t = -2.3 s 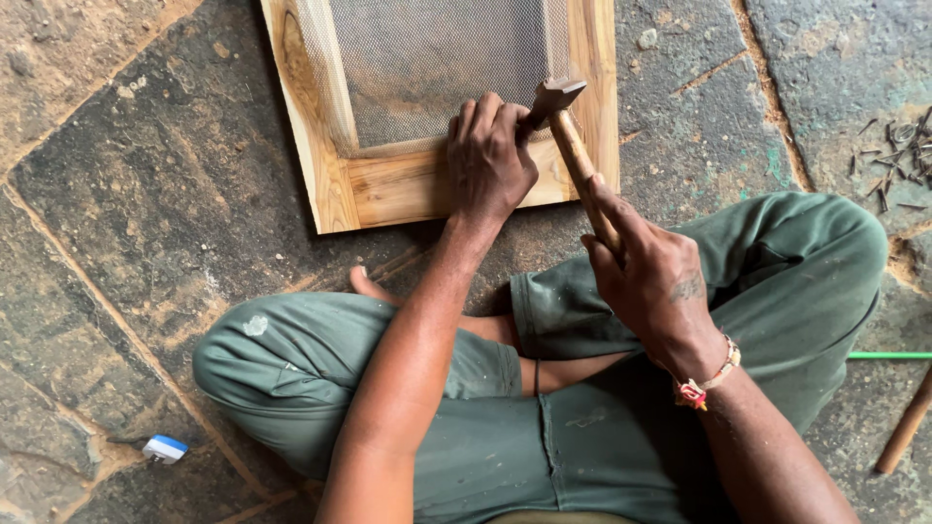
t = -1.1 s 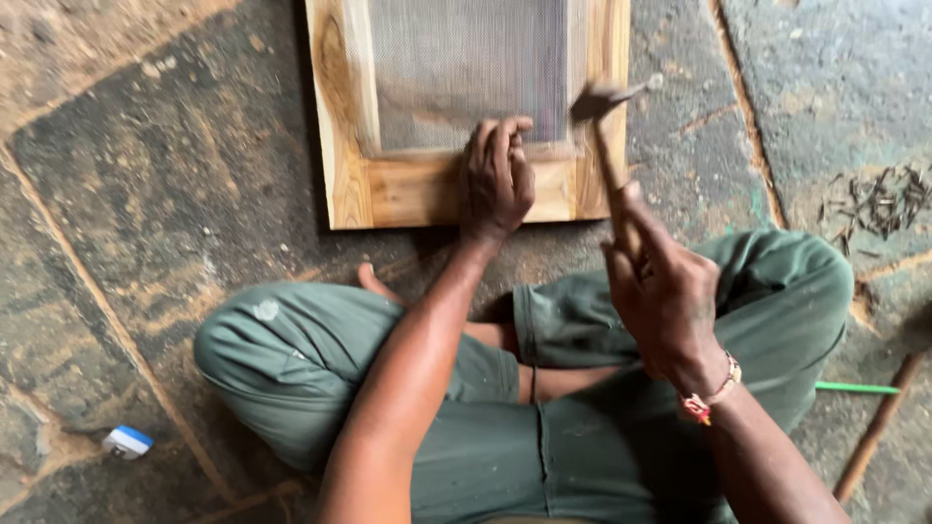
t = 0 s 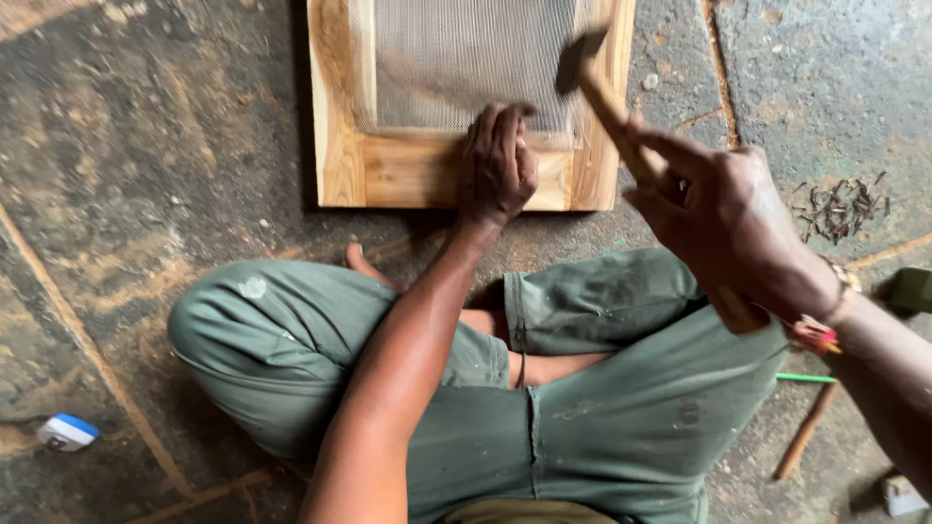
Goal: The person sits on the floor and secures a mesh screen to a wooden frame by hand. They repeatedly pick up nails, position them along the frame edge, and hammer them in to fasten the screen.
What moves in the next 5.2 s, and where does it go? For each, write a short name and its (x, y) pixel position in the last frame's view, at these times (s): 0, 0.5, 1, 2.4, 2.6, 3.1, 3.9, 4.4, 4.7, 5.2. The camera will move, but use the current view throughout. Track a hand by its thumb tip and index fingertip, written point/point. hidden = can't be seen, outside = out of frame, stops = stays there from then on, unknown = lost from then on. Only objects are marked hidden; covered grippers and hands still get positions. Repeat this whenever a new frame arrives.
wooden-handled hammer: (648, 167) (620, 175) (625, 189) (600, 354) stops
wooden frame with mesh screen: (469, 65) (469, 65) (469, 65) outside outside outside outside outside outside (531, 71)
left hand: (515, 143)/(528, 107) (515, 144)/(528, 107) (520, 144)/(531, 109) (353, 64)/(325, 91) (370, 65)/(338, 89) (376, 103)/(353, 107) (385, 117)/(366, 123) (386, 117)/(363, 121) (386, 116)/(359, 121) (634, 288)/(670, 268)
right hand: (628, 196)/(628, 143) (621, 231)/(618, 177) (614, 238)/(621, 200) (729, 244)/(756, 224) (755, 244)/(773, 224) (840, 272)/(844, 267) (810, 243)/(817, 251) (815, 232)/(820, 238) (811, 231)/(825, 240) (650, 287)/(642, 271)

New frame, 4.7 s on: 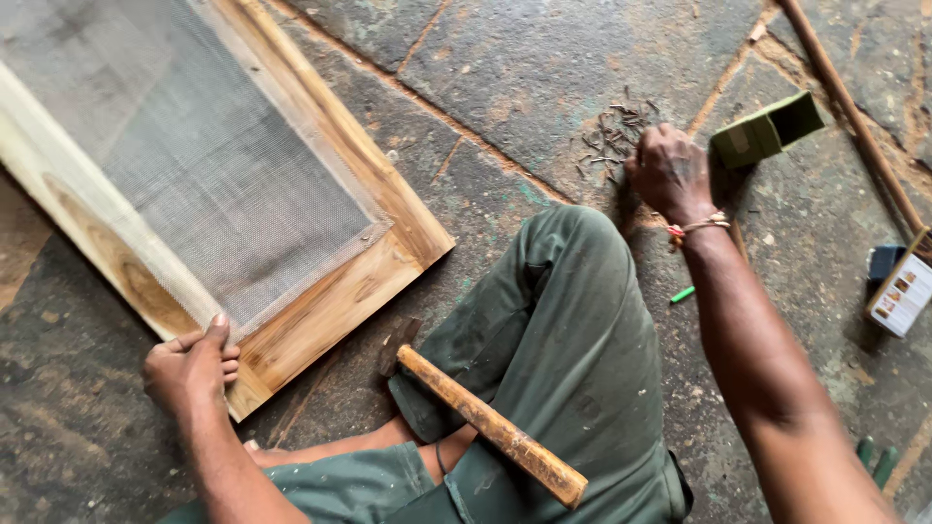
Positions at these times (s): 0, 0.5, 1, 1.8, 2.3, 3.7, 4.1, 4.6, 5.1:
wooden-handled hammer: (482, 418) (482, 418) (482, 418) (482, 418) (482, 418) (419, 334) (402, 329) (372, 333) (365, 331)
wooden frame with mesh screen: (182, 160) (208, 272) stops
left hand: (220, 318)/(203, 335) (436, 356)/(444, 325) (288, 297)/(294, 290) (309, 260)/(309, 269) (313, 261)/(313, 268) (312, 267)/(316, 273) stops
right hand: (631, 150)/(647, 150) (483, 323)/(471, 313) (370, 296)/(364, 279) (335, 269)/(331, 271) (333, 274)/(328, 274) (423, 342)/(410, 272) (406, 331)/(391, 267) (384, 332)/(363, 282) (378, 327)/(357, 289)

